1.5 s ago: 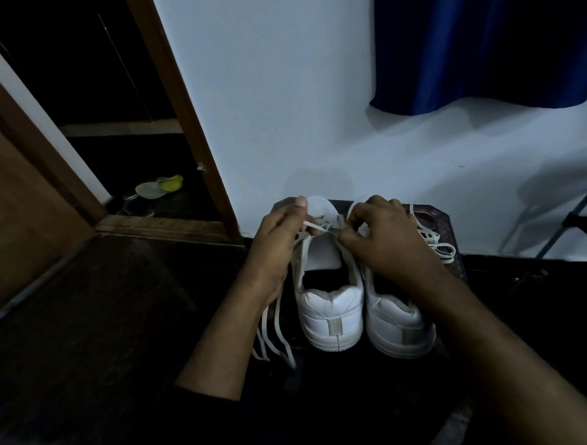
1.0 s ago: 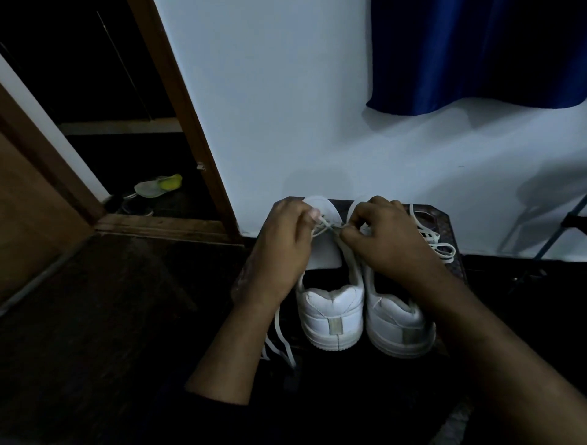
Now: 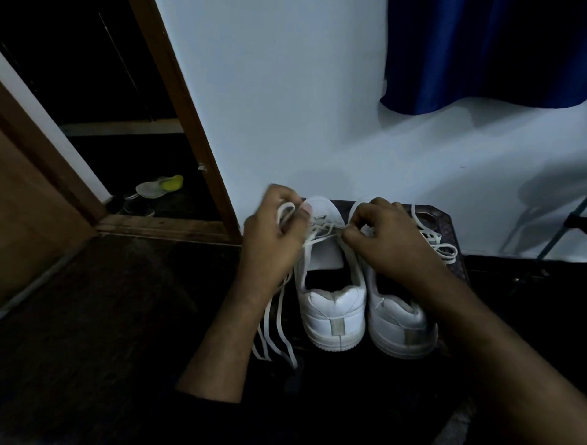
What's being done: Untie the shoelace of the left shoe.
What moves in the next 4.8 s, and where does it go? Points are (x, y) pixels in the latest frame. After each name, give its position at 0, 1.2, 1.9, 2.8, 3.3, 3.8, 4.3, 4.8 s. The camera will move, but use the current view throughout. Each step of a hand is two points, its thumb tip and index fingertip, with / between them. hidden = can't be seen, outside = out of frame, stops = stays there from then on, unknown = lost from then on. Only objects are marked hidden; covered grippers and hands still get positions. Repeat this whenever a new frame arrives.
off-white shoelace: (307, 228) (332, 232) (332, 229) (315, 230) (365, 227) (338, 229) (327, 227) (325, 228)
left hand: (305, 204)/(301, 207) (301, 234)/(306, 250) (301, 233)/(311, 235) (302, 231)/(311, 234) (301, 232)/(310, 232) (311, 233)/(322, 217) (312, 239)/(317, 229) (319, 222)/(313, 223)
right hand: (343, 227)/(351, 232) (358, 182)/(364, 225) (350, 186)/(359, 205) (316, 236)/(320, 225) (391, 164)/(380, 181) (371, 204)/(353, 198) (346, 224)/(346, 223) (346, 226)/(344, 225)

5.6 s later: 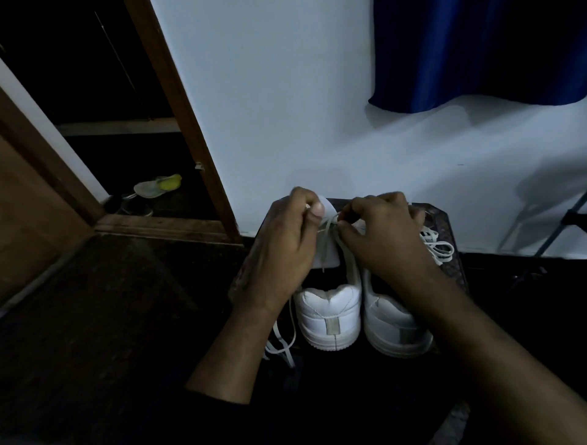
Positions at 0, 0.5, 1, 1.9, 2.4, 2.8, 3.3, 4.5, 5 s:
off-white shoelace: (325, 223) (326, 225) (319, 226) (317, 226) (306, 220) (318, 225) (311, 222) (308, 226) (309, 228)
left hand: (316, 207)/(318, 215) (309, 224)/(314, 228) (321, 228)/(319, 220) (310, 230)/(313, 228) (311, 214)/(311, 212) (301, 227)/(309, 229) (302, 224)/(310, 223) (300, 232)/(309, 210) (298, 232)/(308, 212)
right hand: (341, 218)/(342, 216) (339, 217)/(346, 218) (343, 218)/(346, 218) (342, 219)/(346, 220) (332, 231)/(316, 211) (333, 195)/(345, 233) (317, 211)/(313, 225) (310, 228)/(311, 225) (320, 234)/(308, 230)

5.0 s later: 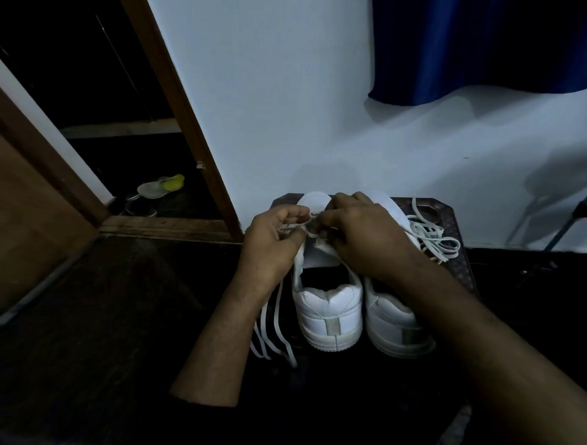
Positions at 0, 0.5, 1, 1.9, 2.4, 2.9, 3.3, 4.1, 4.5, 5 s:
off-white shoelace: (310, 226) (330, 212) (315, 216) (314, 209) (315, 224) (306, 225) (329, 218) (313, 223) (311, 222) (321, 219)
left hand: (298, 230)/(308, 210) (300, 228)/(312, 210) (294, 231)/(311, 210) (300, 231)/(326, 205) (302, 231)/(303, 199) (306, 230)/(301, 214) (302, 232)/(302, 221) (306, 232)/(306, 219) (312, 220)/(298, 238) (308, 217)/(309, 213)
right hand: (321, 232)/(309, 228) (358, 195)/(346, 197) (347, 213)/(345, 211) (346, 224)/(336, 226) (352, 210)/(337, 227) (319, 223)/(313, 224) (370, 170)/(357, 175) (326, 194)/(329, 194) (320, 219)/(322, 226) (334, 204)/(337, 217)

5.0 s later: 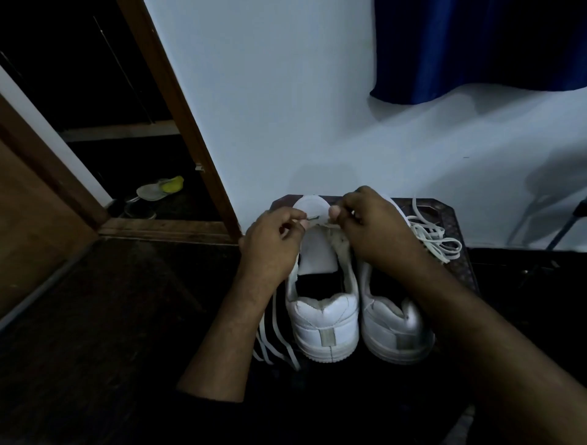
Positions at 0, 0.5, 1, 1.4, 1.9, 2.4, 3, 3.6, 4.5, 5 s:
off-white shoelace: (321, 221) (310, 223) (318, 223) (343, 229) (317, 222) (301, 210) (310, 220) (281, 226) (302, 213) (311, 222)
left hand: (308, 218)/(308, 215) (300, 219)/(311, 216) (299, 218)/(308, 219) (296, 216)/(308, 220) (308, 224)/(312, 220) (287, 205)/(291, 205) (302, 220)/(302, 225) (238, 182)/(242, 191) (284, 196)/(291, 212) (308, 218)/(295, 229)
right hand: (334, 205)/(337, 218) (315, 218)/(338, 235) (336, 218)/(327, 222) (369, 167)/(357, 180) (319, 213)/(329, 219) (345, 220)/(339, 212) (348, 222)/(347, 211) stops

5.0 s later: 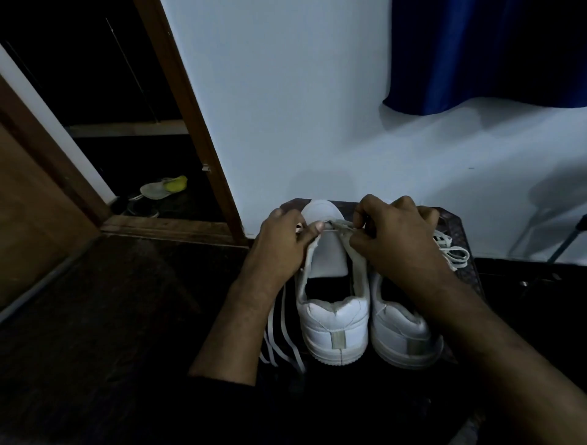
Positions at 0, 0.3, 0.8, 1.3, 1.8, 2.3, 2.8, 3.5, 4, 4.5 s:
white sneaker (left foot): (331, 287) (331, 287) (331, 288) (330, 287) (328, 270) stops
off-white shoelace: (321, 226) (320, 226) (296, 217) (292, 204) (297, 211) (438, 187) (428, 241) (436, 231) (486, 204) (355, 195)
off-white shoelace: (451, 250) (451, 250) (451, 250) (451, 250) (451, 250) (451, 250) (451, 250) (455, 225) (504, 198) (374, 173)
left hand: (319, 222)/(305, 232) (311, 214)/(302, 236) (309, 210)/(299, 219) (282, 189)/(290, 208) (278, 161)/(285, 181) (415, 134)/(431, 142) (424, 211)/(421, 193) (443, 253)/(436, 209) (502, 257)/(491, 196) (357, 213)/(371, 213)
right hand: (356, 227)/(357, 219) (358, 228)/(357, 219) (358, 229)/(357, 220) (359, 229)/(358, 220) (342, 207)/(349, 210) (444, 221)/(457, 216) (462, 249)/(456, 243) (449, 248)/(434, 238) (478, 216)/(478, 209) (352, 189)/(370, 188)

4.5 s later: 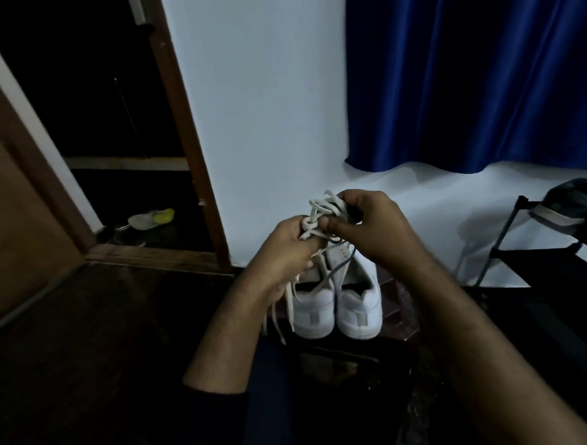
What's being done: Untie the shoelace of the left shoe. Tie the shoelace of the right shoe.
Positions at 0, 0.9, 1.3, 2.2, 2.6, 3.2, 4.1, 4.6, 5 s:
white sneaker (left foot): (311, 294) (311, 294) (311, 294) (311, 294) (311, 294) (320, 275) (327, 283) stops
white sneaker (right foot): (357, 289) (357, 289) (357, 289) (357, 289) (357, 289) (367, 275) stops
off-white shoelace: (321, 222) (140, 329) (156, 355) hidden hidden hidden hidden hidden hidden
off-white shoelace: (328, 211) (145, 319) (157, 349) hidden hidden hidden hidden hidden hidden
long white shoelace: (275, 321) (275, 321) (275, 321) (275, 321) (275, 321) (275, 321) (275, 321) (278, 255) (283, 243)
left hand: (323, 232)/(330, 233) (139, 331)/(137, 335) (142, 332)/(126, 324) (246, 289)/(240, 273) (302, 282)/(292, 258) (324, 311)/(326, 300) (294, 294)/(273, 289) (275, 285)/(277, 275) (265, 255)/(270, 256)
right hand: (319, 219)/(328, 219) (143, 326)/(148, 322) (160, 325)/(163, 311) (249, 277)/(249, 261) (312, 268)/(313, 250) (355, 304)/(347, 278) (281, 273)/(291, 278) (284, 276)/(280, 258) (297, 220)/(303, 249)

